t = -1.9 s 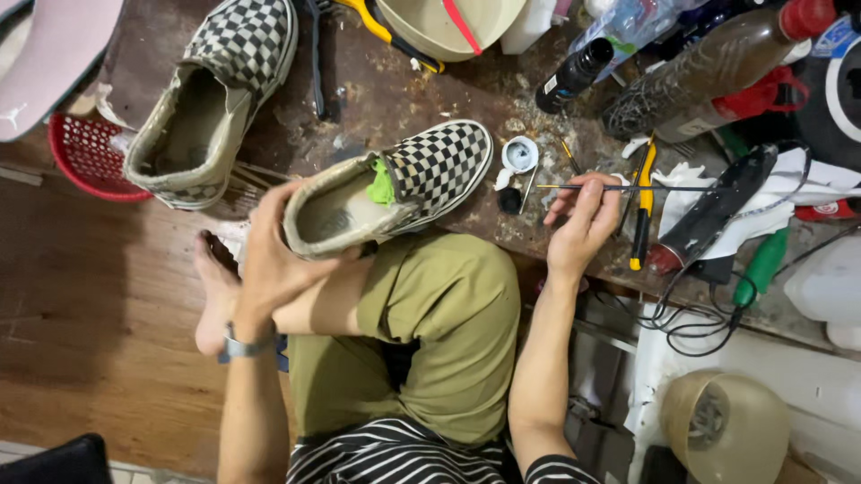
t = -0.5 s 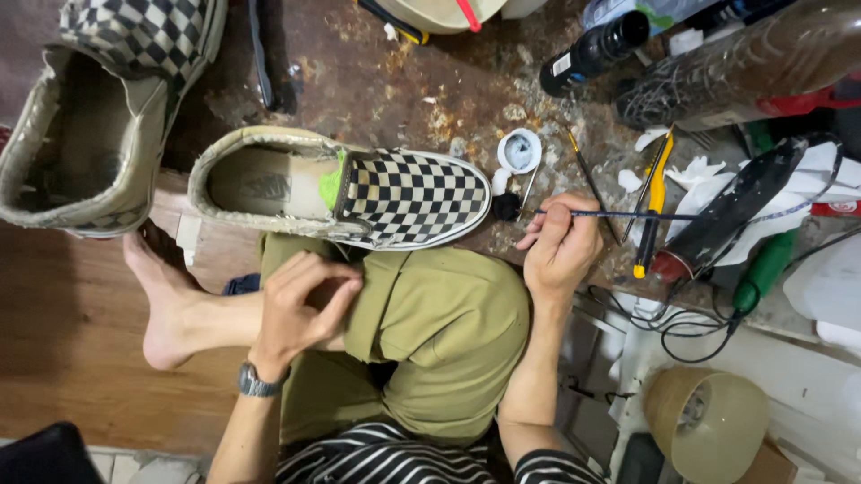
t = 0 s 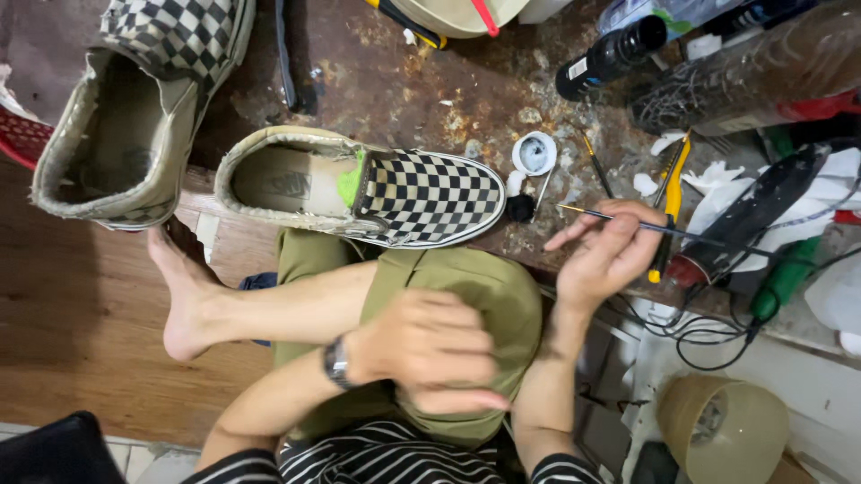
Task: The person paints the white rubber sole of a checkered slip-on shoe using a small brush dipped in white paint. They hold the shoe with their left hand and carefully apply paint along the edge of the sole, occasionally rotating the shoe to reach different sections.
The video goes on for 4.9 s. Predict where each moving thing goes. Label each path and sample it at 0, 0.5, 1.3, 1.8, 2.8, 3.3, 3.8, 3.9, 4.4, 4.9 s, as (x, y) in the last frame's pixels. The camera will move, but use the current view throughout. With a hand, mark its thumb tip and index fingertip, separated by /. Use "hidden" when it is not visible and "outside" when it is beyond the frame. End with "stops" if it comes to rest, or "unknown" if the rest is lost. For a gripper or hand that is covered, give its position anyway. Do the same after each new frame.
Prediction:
long dark blue paintbrush: (669, 231) (605, 278) (599, 273) stops
left hand: (512, 406)/(470, 374) (553, 407)/(509, 373) (548, 388)/(509, 362) (544, 389)/(509, 362) (546, 388)/(505, 358) (541, 388)/(505, 361) (547, 387)/(509, 359) stops
right hand: (624, 215)/(610, 212) (547, 247)/(543, 237) (534, 235)/(524, 233) stops

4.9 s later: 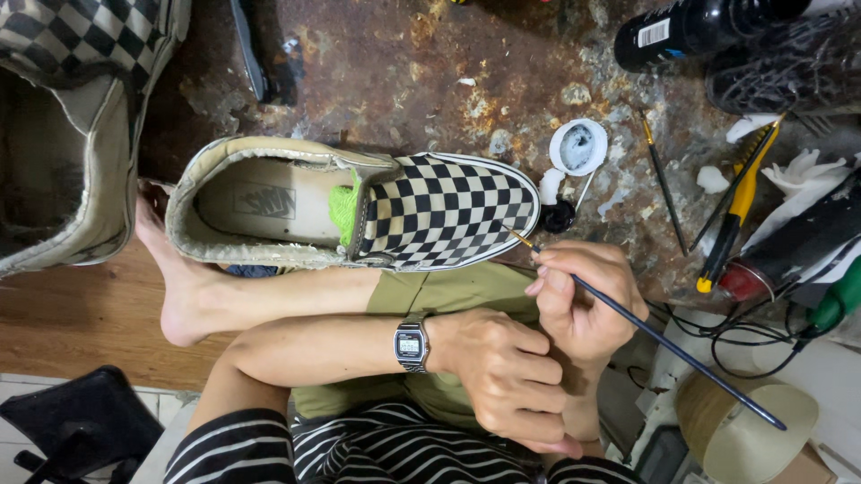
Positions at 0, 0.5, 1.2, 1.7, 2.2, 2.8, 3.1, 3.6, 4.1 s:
long dark blue paintbrush: (644, 327) (645, 328) (647, 333) (646, 333) (640, 327) (636, 327) (636, 328) (690, 258) (708, 272)
right hand: (562, 268)/(552, 259) (560, 266)/(548, 262) (559, 271)/(547, 264) (556, 271)/(545, 264) (558, 267)/(549, 257) (556, 268)/(546, 259) (554, 266)/(542, 257) (679, 251)/(668, 237) (631, 237)/(618, 231)

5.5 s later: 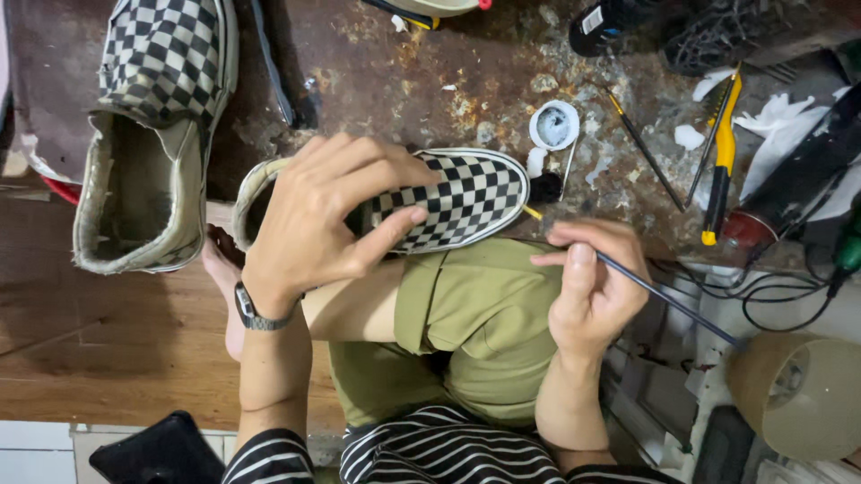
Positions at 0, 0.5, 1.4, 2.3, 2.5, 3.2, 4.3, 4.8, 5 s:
long dark blue paintbrush: (632, 277) (620, 296) (600, 304) stops
right hand: (587, 244)/(564, 229) (577, 258)/(607, 268) (549, 260)/(572, 270) (554, 255)/(575, 266) (556, 256)/(576, 263) (549, 257)/(566, 268) stops

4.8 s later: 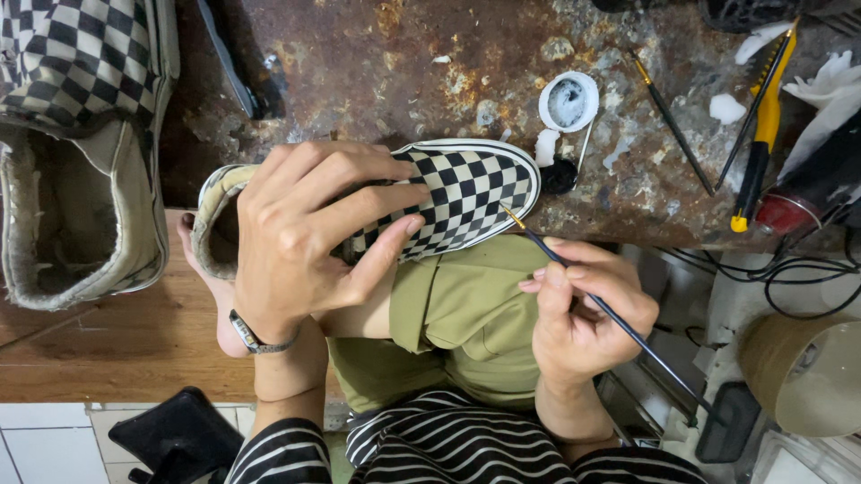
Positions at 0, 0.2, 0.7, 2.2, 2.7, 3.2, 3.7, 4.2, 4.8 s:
right hand: (561, 263)/(569, 274) (562, 262)/(576, 273) (555, 263)/(565, 275) (552, 266)/(574, 274) (544, 268)/(553, 276) (546, 269)/(558, 281) stops

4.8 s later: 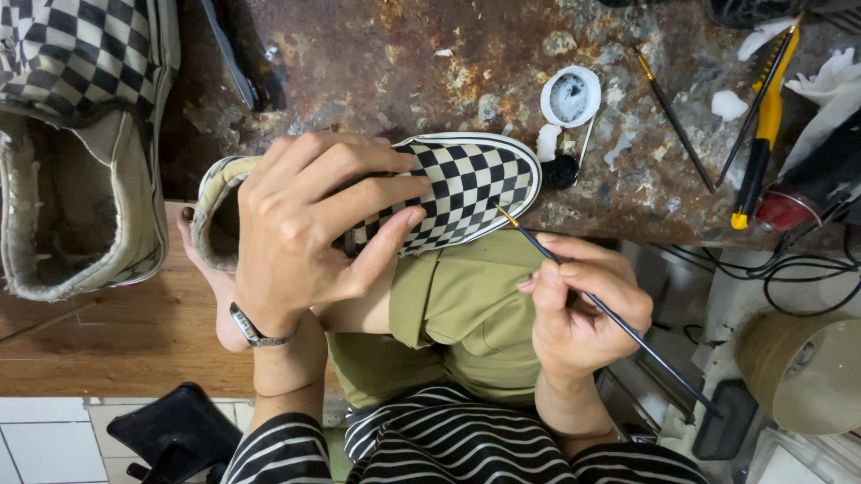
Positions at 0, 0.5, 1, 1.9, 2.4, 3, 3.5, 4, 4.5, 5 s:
long dark blue paintbrush: (609, 312) (607, 311) (611, 311) (693, 326) (707, 308) (694, 262) (705, 223) (800, 326) (772, 315) (762, 248)
left hand: (423, 198)/(425, 190) (425, 198)/(427, 190) (425, 198)/(427, 190) (430, 194)/(425, 164) unknown
right hand: (554, 264)/(571, 271) (551, 266)/(571, 270) (555, 261)/(580, 272) (667, 300)/(680, 303) (704, 288)/(694, 268) (682, 243)/(681, 216) (697, 231)/(712, 197) (825, 358)/(823, 311) (814, 343)/(818, 317) (727, 235)/(716, 208)

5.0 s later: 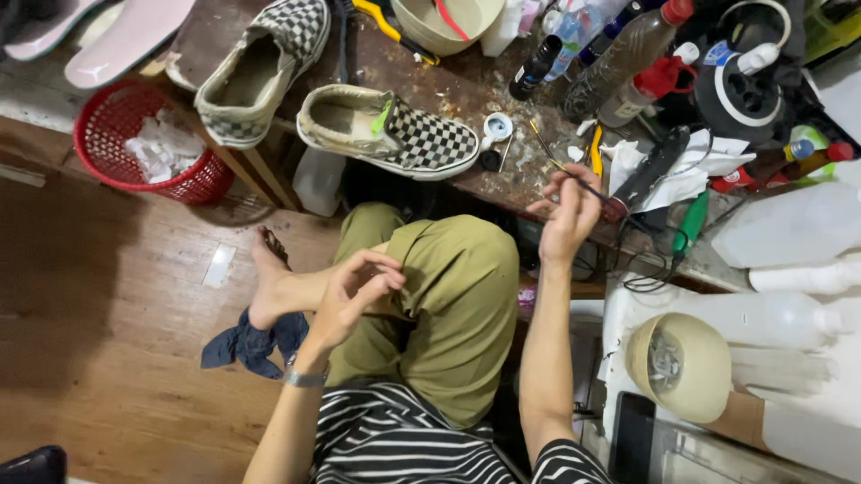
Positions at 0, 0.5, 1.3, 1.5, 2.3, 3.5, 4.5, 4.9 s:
checkered slip-on shoe with green stuffing: (387, 132) (387, 132) (389, 129) (397, 125) (400, 101) (406, 97) stops
long dark blue paintbrush: (592, 190) (556, 159) (571, 169) (578, 169) (573, 161) (563, 162) (543, 177) (519, 203)
left hand: (386, 278)/(398, 261) (461, 212)/(462, 207) (401, 115)/(397, 117) (405, 108)/(403, 109) (408, 81)/(406, 91) (402, 91)/(410, 70) stops
right hand: (573, 178)/(569, 170) (534, 154)/(523, 154) (535, 156)/(526, 161) (541, 157)/(531, 161) (533, 151)/(526, 153) (512, 158)/(523, 148) (517, 169)/(518, 163) (485, 182)/(486, 187)

